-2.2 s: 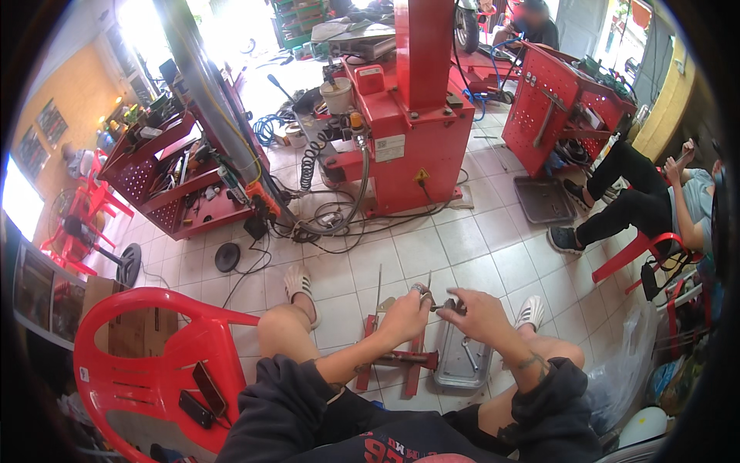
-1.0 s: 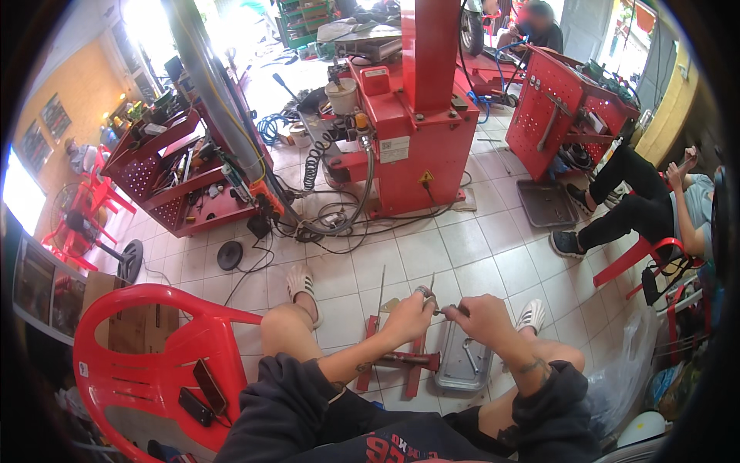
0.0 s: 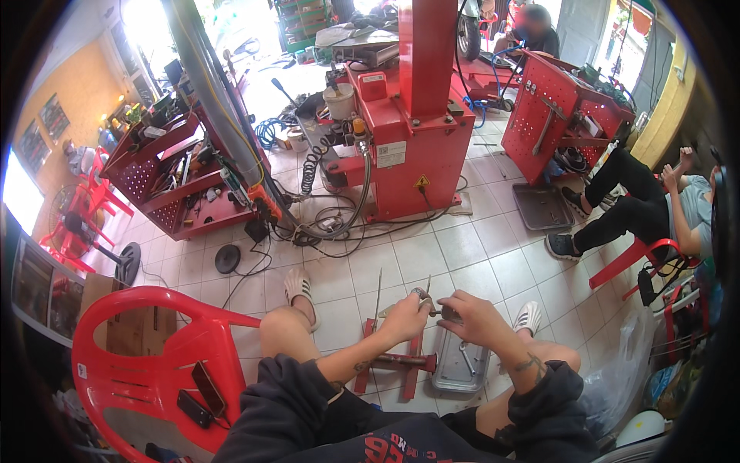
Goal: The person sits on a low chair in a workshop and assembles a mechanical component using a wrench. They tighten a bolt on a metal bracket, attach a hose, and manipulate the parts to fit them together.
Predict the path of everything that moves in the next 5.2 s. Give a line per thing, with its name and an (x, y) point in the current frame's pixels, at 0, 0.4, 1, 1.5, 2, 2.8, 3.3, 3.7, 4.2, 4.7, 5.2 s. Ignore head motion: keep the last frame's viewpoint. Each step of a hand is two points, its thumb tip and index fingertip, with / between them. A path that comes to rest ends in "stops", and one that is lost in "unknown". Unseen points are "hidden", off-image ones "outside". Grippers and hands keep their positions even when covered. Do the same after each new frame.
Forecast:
left hand: (427, 303)/(421, 303) (424, 301)/(417, 300) (420, 301)/(417, 300) (423, 303)/(419, 301) (421, 301)/(418, 300) (428, 306)/(426, 304) (421, 296)/(428, 289) (419, 297)/(426, 289) (419, 299)/(428, 289) (419, 291)/(424, 287) (440, 296)/(441, 295)
right hand: (440, 323)/(441, 308) (436, 323)/(451, 321) (443, 323)/(434, 312) (440, 313)/(452, 321) (433, 328)/(434, 326) (448, 304)/(443, 296) (435, 316)/(429, 309) (433, 313)/(430, 307) (435, 316)/(431, 310) (434, 309)/(429, 308) (455, 287)/(450, 287)

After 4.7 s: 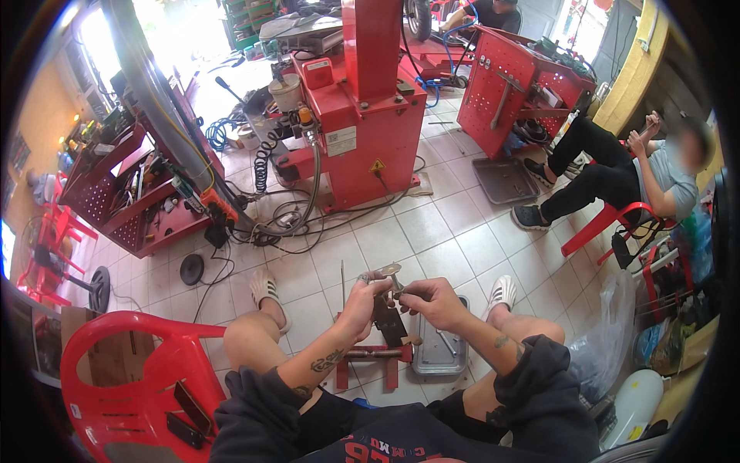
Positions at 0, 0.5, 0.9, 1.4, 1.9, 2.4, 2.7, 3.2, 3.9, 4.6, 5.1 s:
metal bracket assembly with disc-headed pin: (387, 304) (402, 290) (392, 287) (397, 288) (399, 288) (402, 286) (399, 283) stops
left hand: (384, 281)/(389, 276) (406, 285)/(408, 283) (399, 280)/(398, 278) (401, 284)/(400, 280) (404, 287)/(403, 282) (405, 285)/(405, 282) (402, 282)/(401, 281) stops
right hand: (402, 299)/(396, 298) (421, 273)/(416, 274) (425, 269)/(417, 268) (418, 272)/(410, 273) (419, 272)/(412, 275) (419, 275)/(409, 276) (420, 276)/(411, 276) (422, 275)/(413, 277) (420, 274)/(415, 279) (421, 276)/(417, 273) (423, 273)/(418, 274)

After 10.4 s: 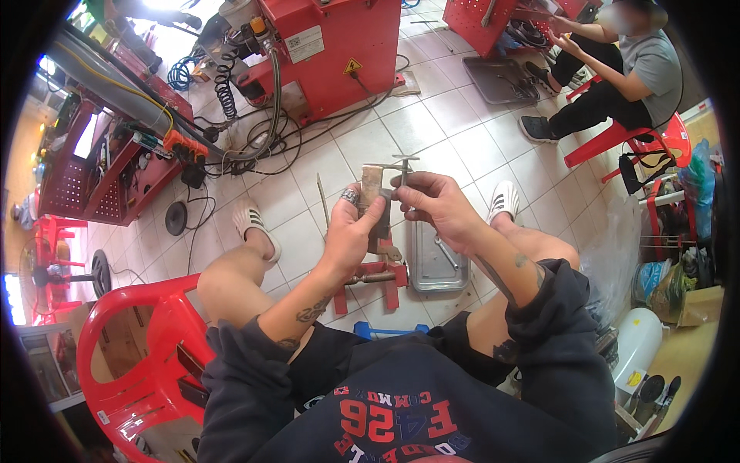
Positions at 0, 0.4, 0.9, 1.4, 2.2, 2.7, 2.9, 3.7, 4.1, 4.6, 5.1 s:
small metal socket: (439, 240) (439, 240) (439, 240) (439, 240) (439, 240) (439, 240) (439, 240) (439, 240) (439, 240) (439, 240) (441, 213)
left hand: (382, 197)/(382, 190) (380, 193)/(381, 187) (379, 195)/(381, 192) (375, 194)/(379, 191) (380, 194)/(382, 189) (379, 194)/(381, 190) (383, 197)/(386, 194) (380, 194)/(383, 192) (363, 185)/(377, 186) (361, 188)/(372, 193) (373, 205)/(381, 213)
right hand: (401, 189)/(392, 182) (404, 184)/(395, 186) (404, 184)/(390, 184) (404, 184)/(389, 186) (401, 184)/(389, 184) (403, 179)/(391, 181) (402, 179)/(392, 184) (405, 177)/(390, 190) (413, 162)/(400, 165) (436, 219)/(441, 213) (432, 235)/(437, 229)

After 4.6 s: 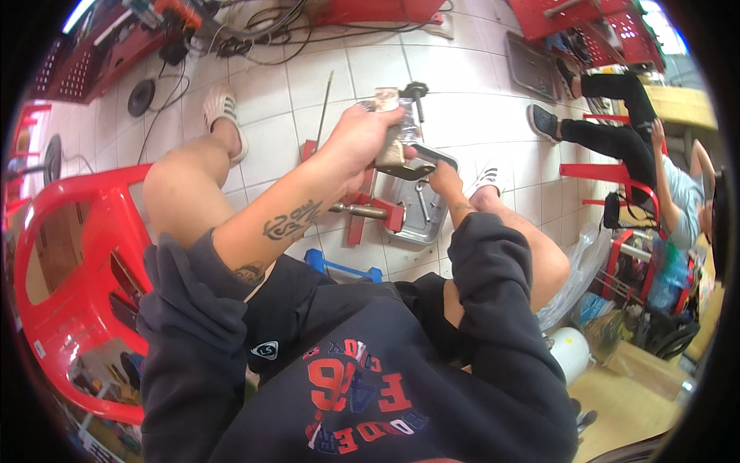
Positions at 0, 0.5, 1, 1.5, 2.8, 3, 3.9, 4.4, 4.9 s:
metal bracket assembly with disc-headed pin: (399, 137) (396, 146) (390, 133) (411, 142) (423, 151) (424, 144) (424, 142) (423, 139) (429, 142)
small metal socket: (421, 185) (436, 162) (454, 135) (489, 140) hidden hidden hidden hidden hidden
left hand: (401, 106)/(407, 116) (401, 130)/(402, 143) (392, 110)/(401, 121) (421, 118)/(426, 126) (424, 163)/(417, 128) (430, 165)/(418, 127) (430, 153)/(415, 121) stops
right hand: (430, 168)/(436, 163) (416, 181)/(422, 177) (450, 144)/(453, 137) (466, 143)/(471, 122) (441, 180)/(428, 127) (437, 172)/(442, 119) (436, 159)/(439, 144) (442, 158)/(439, 145) (438, 155)/(447, 147)

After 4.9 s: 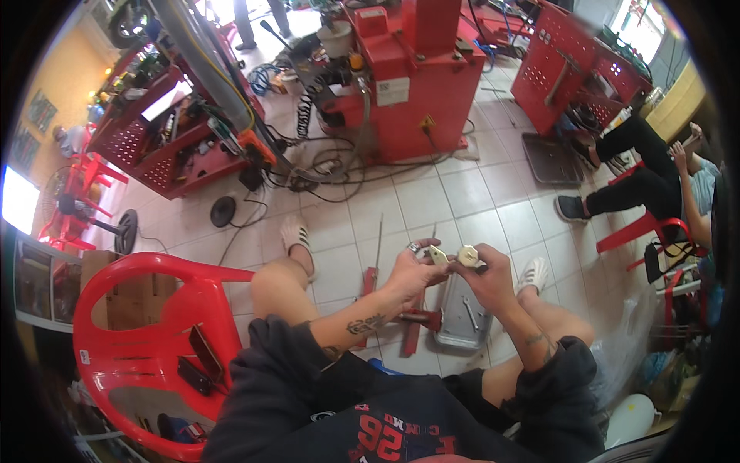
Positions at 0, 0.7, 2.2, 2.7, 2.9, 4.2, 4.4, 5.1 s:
left hand: (449, 265)/(438, 243) (441, 261)/(441, 246) (434, 257)/(437, 245) (434, 255)/(435, 245) (432, 256)/(435, 246) (435, 256)/(440, 249) (434, 255)/(438, 248) (433, 250)/(439, 245)
right hand: (454, 266)/(461, 259) (452, 266)/(462, 263) (460, 267)/(458, 253) (457, 272)/(454, 259) (453, 272)/(453, 252) (454, 277)/(455, 258) (453, 282)/(454, 260) (452, 274)/(457, 228)

